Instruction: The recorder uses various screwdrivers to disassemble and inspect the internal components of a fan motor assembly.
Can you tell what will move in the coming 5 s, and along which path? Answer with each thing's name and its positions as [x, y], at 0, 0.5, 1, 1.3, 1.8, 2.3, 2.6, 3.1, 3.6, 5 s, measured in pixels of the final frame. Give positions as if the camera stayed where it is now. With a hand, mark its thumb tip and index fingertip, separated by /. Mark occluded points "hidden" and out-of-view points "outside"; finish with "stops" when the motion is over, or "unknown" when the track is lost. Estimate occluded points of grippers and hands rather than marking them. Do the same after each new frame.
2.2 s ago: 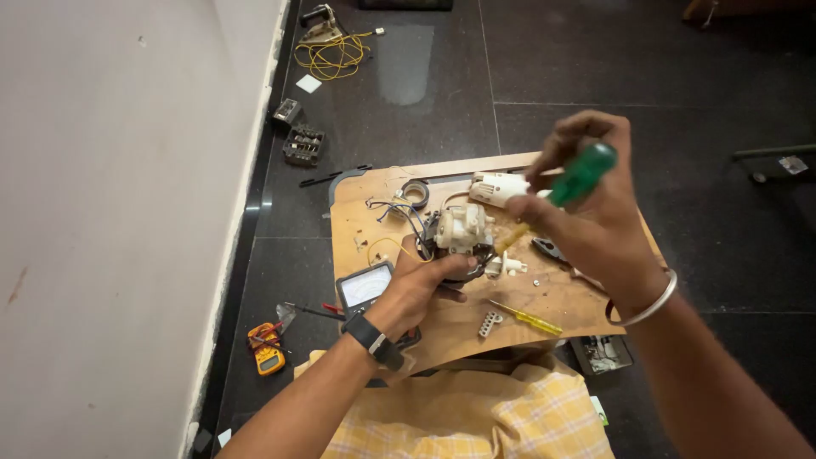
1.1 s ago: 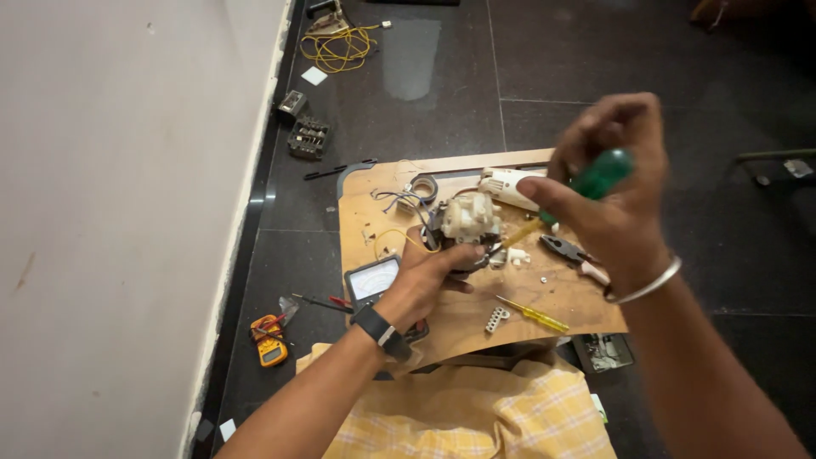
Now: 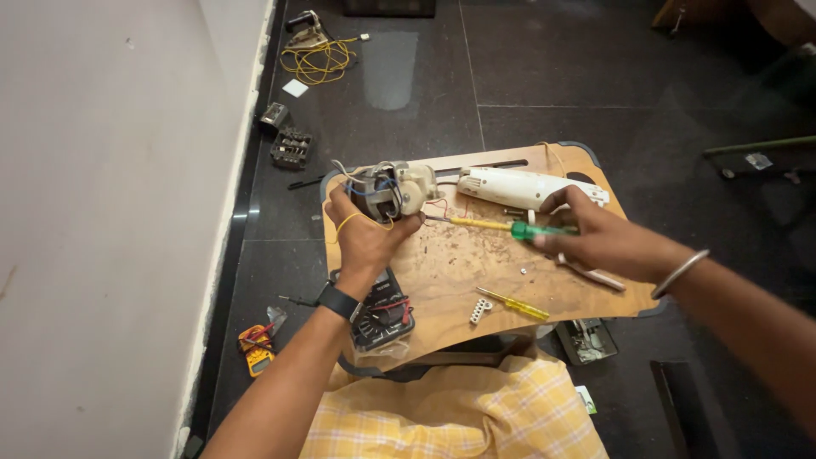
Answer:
fan motor assembly: [393, 191] [391, 192] [385, 192] [385, 190] [395, 195] [397, 197] [397, 196] [398, 198] [399, 198] [409, 201]
green-handled screwdriver: [507, 227] [502, 216] [491, 218] [494, 227] [497, 230] [500, 232] [502, 224] [501, 230] [501, 242] [504, 234]
left hand: [420, 218]/[353, 183] [417, 217]/[349, 175] [412, 220]/[349, 181] [411, 217]/[344, 182] [421, 224]/[360, 177] [424, 224]/[362, 182] [423, 220]/[362, 180] [427, 225]/[363, 187] [427, 225]/[365, 181] [434, 233]/[371, 183]
right hand: [537, 238]/[541, 224] [536, 222]/[550, 207] [528, 237]/[532, 211] [523, 233]/[532, 238] [525, 222]/[546, 261] [518, 228]/[541, 251] [511, 239]/[529, 222] [512, 244]/[526, 230] [515, 273]/[524, 246] [514, 242]/[527, 222]

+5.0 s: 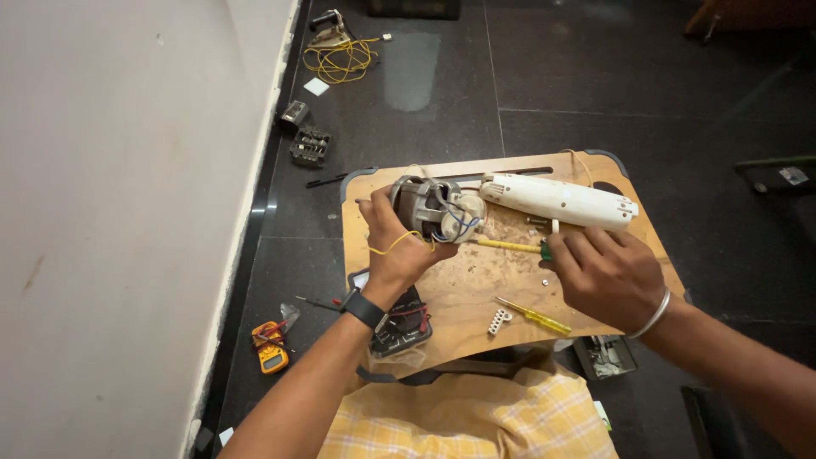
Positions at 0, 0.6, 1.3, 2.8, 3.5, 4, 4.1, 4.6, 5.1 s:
fan motor assembly: [433, 210] [430, 207] [442, 216] [441, 216] [442, 216] [444, 218] [443, 218] [446, 218] [447, 224]
green-handled screwdriver: [533, 250] [541, 257] [555, 226] [555, 227] [554, 222] [554, 233] [550, 240] [553, 246] [556, 253]
left hand: [458, 244]/[395, 190] [453, 237]/[392, 188] [465, 245]/[402, 189] [473, 252]/[404, 189] [471, 249]/[402, 189] [471, 248]/[405, 186] [474, 249]/[407, 188] [468, 249]/[415, 184] [467, 249]/[418, 187]
right hand: [544, 258]/[558, 238] [562, 272]/[578, 274] [563, 248]/[583, 228] [562, 249]/[586, 229] [577, 231]/[595, 218] [587, 242]/[592, 238] [575, 255]/[573, 240] [585, 257]/[578, 267] [568, 280]/[581, 264]

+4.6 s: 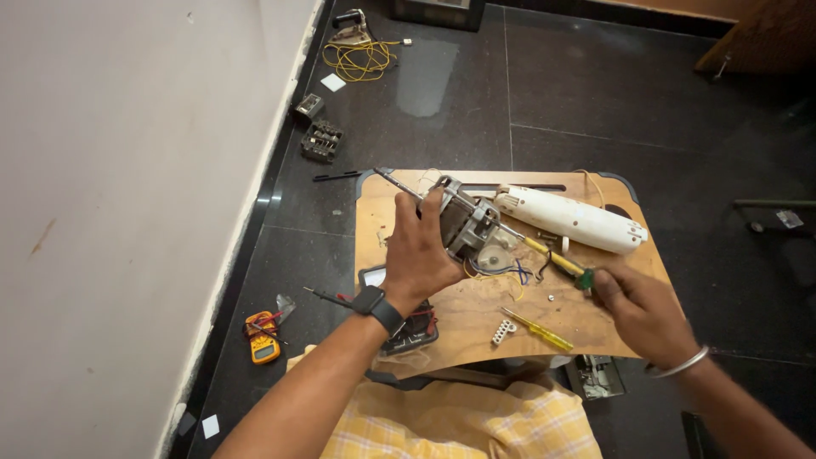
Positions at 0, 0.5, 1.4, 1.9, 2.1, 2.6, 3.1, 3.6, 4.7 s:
green-handled screwdriver: [566, 265] [570, 273] [561, 270] [549, 271] [544, 266] [547, 264] [550, 260] [549, 257] [544, 261]
left hand: [485, 258]/[441, 188] [484, 259]/[444, 191] [470, 256]/[441, 192] [464, 260]/[440, 195] [450, 264]/[439, 198] [460, 259]/[436, 194] [466, 260]/[435, 194] [455, 265]/[440, 199] [467, 263]/[439, 195]
right hand: [598, 280]/[589, 289] [581, 301]/[593, 286] [562, 301]/[580, 275] [556, 295]/[578, 273] [564, 286]/[567, 279] [560, 289]/[568, 268] [561, 282]/[570, 269] [562, 279]/[572, 261] [567, 270]/[567, 276]

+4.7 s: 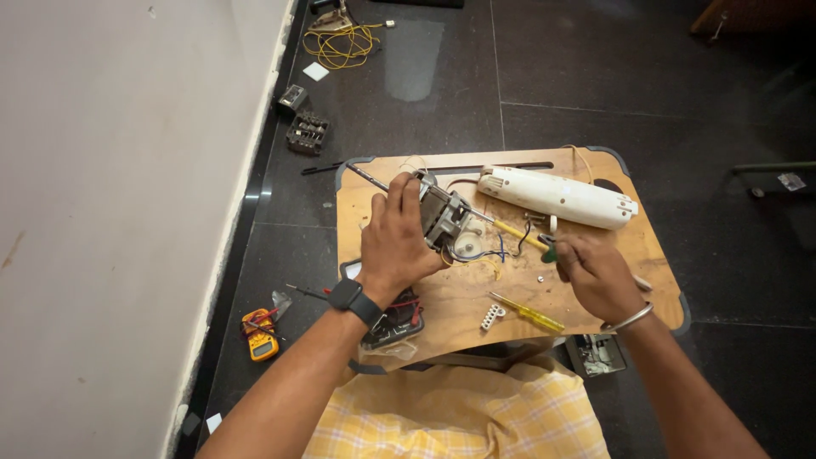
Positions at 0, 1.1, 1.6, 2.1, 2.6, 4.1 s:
right hand: [554, 248]/[555, 254] [546, 252]/[539, 246] [548, 252]/[547, 257] [552, 251]/[550, 257] [547, 255]/[548, 244] [533, 277]/[549, 252]

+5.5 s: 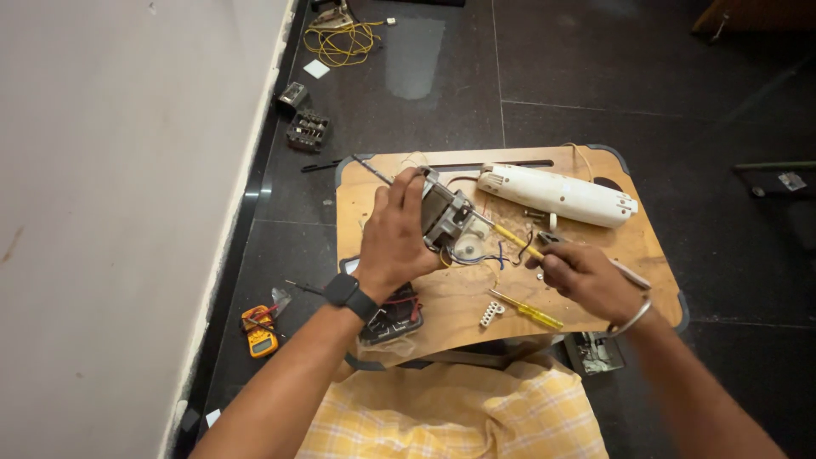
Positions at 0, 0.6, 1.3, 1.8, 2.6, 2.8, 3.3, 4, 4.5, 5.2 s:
fan motor assembly: [445, 217] [441, 213] [447, 225] [462, 223] [478, 232] [478, 235] [428, 199] [442, 221] [455, 224] [466, 229]
green-handled screwdriver: [527, 247] [527, 237] [517, 251] [541, 251] [550, 219] [547, 216] [529, 214] [519, 237] [534, 249] [536, 245]
left hand: [442, 245]/[423, 178] [440, 245]/[416, 175] [443, 256]/[425, 183] [483, 265]/[430, 177] [509, 289]/[446, 208] [514, 297]/[440, 208] [465, 240]/[388, 177] [477, 260]/[409, 207] [494, 255]/[424, 215] [502, 256]/[452, 189]
right hand: [545, 259]/[539, 261] [530, 261]/[546, 240] [533, 261]/[537, 282] [545, 237]/[519, 229] [488, 239]/[518, 199] [488, 240]/[518, 198] [512, 234]/[521, 206] [537, 261]/[537, 243] [565, 271]/[557, 246] [572, 263]/[559, 246]

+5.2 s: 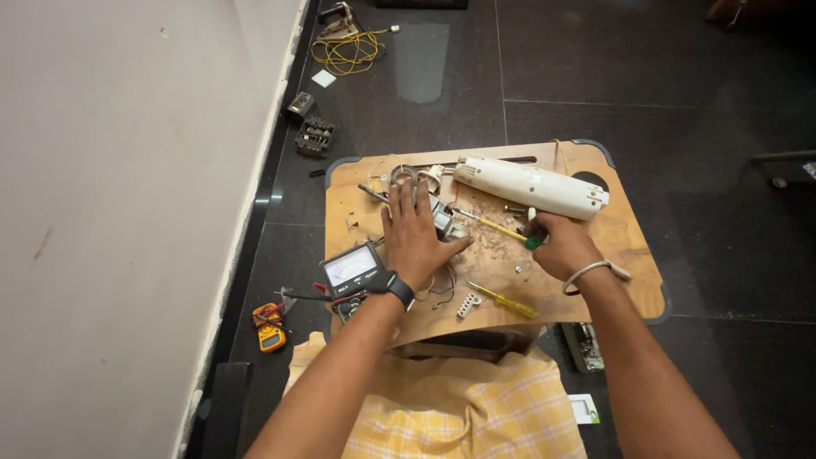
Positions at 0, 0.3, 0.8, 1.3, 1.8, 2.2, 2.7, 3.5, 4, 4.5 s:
left hand: [470, 242]/[421, 180] [468, 242]/[426, 182] [426, 264]/[411, 183] [400, 240]/[421, 186] stops
right hand: [541, 248]/[531, 233] [539, 251]/[531, 233] [521, 247]/[512, 235] [521, 258]/[528, 238] [519, 263]/[528, 249] [525, 242]/[521, 250] [516, 263]/[525, 250] [529, 240]/[525, 254] [525, 239]/[519, 247] [527, 237]/[523, 247]

